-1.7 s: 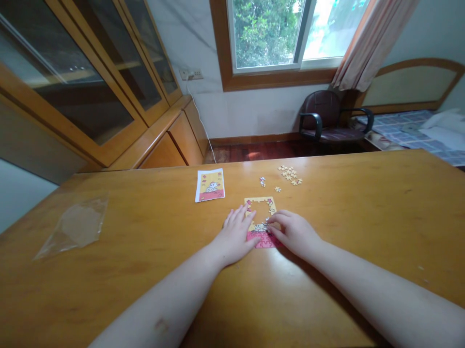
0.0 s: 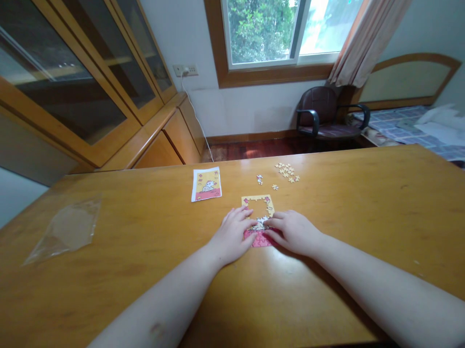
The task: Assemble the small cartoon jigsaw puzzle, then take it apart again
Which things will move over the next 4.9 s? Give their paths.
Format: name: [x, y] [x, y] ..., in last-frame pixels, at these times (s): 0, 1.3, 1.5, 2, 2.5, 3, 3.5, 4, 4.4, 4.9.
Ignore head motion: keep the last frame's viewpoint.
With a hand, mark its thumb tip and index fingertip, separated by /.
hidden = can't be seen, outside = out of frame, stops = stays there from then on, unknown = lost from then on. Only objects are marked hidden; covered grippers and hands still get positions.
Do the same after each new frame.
yellow and white puzzle piece: [275, 188] [275, 188] [275, 188] [274, 187] [279, 191] [281, 209] [260, 223] stops
left hand: [255, 233]/[258, 226] [254, 234]/[259, 223] [254, 234]/[258, 222] [252, 231]/[257, 220] [253, 229]/[256, 219] [252, 228]/[255, 218] [249, 227]/[253, 218] [252, 233]/[254, 230] stops
right hand: [267, 232]/[266, 229] [265, 229]/[264, 225] [266, 228]/[264, 223] [276, 185]/[276, 186] [280, 194]/[279, 192] [284, 213]/[281, 213] [264, 228]/[263, 224] [265, 237]/[263, 236] stops

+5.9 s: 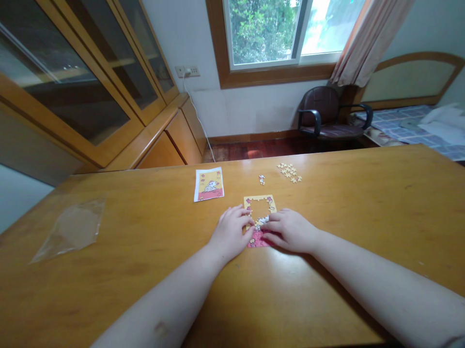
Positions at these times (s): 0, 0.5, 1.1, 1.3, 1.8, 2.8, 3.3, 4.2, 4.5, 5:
right hand: [266, 237]/[262, 233] [264, 236]/[262, 231] [262, 235]/[260, 225] [262, 234]/[260, 224] [262, 234]/[259, 225] [262, 228]/[263, 223] [264, 228]/[262, 224] [269, 205]/[268, 196] [273, 190]/[268, 186] [265, 180]/[259, 173]

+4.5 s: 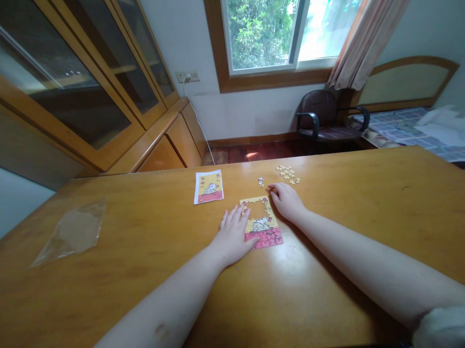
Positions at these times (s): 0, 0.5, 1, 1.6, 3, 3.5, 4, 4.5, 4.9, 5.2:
white patterned puzzle piece: [260, 180] [261, 178] [270, 191] [285, 210] [263, 221] [264, 220] [262, 219] stops
right hand: [272, 192]/[268, 188] [265, 182]/[259, 175] [278, 189]/[277, 190] [287, 211]/[286, 209] [266, 222]/[265, 223] [271, 227]/[268, 229] [269, 228]/[264, 226] [267, 227]/[264, 223] stops

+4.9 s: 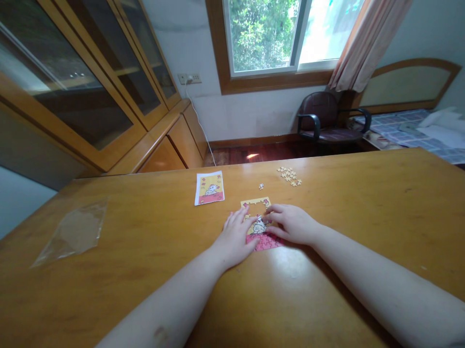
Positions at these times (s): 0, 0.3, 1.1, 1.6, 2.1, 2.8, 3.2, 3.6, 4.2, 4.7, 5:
small white puzzle piece: [261, 186] [261, 186] [261, 186] [262, 186] [273, 189] [281, 212] [269, 226] [270, 222] [268, 223] [266, 222] [265, 221]
right hand: [267, 229]/[263, 223] [266, 230]/[263, 225] [266, 225]/[262, 218] [264, 185]/[266, 187] [274, 189]/[273, 190] [284, 215]/[284, 216] [272, 226]/[270, 227] [273, 229]/[271, 229] [273, 230]/[273, 232] [271, 229]/[269, 230] [269, 229]/[267, 227]

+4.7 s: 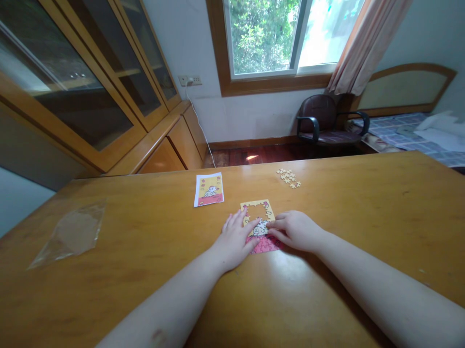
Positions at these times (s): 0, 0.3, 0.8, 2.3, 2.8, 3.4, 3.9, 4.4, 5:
bunch of yellow puzzle pieces: [288, 178] [288, 178] [288, 178] [288, 178] [289, 178] [288, 190] [286, 202] [288, 204] [288, 205]
right hand: [270, 231]/[268, 232] [268, 231]/[266, 229] [267, 231]/[265, 227] [266, 231]/[265, 224] [286, 189]/[298, 174] [276, 191]/[271, 181] [288, 197]/[280, 188] [304, 200]/[295, 202] [301, 205]/[289, 203]

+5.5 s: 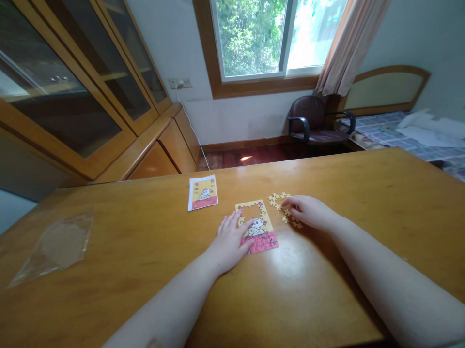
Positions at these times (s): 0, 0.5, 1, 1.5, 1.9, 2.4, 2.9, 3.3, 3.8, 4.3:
right hand: [292, 210]/[283, 210] [282, 206]/[280, 195] [281, 205]/[281, 204] [289, 196]/[287, 196] [295, 192]/[294, 203] [288, 198]/[290, 207] [281, 207]/[274, 203] [274, 211]/[270, 208] [271, 215]/[270, 211] [274, 216]/[273, 216]

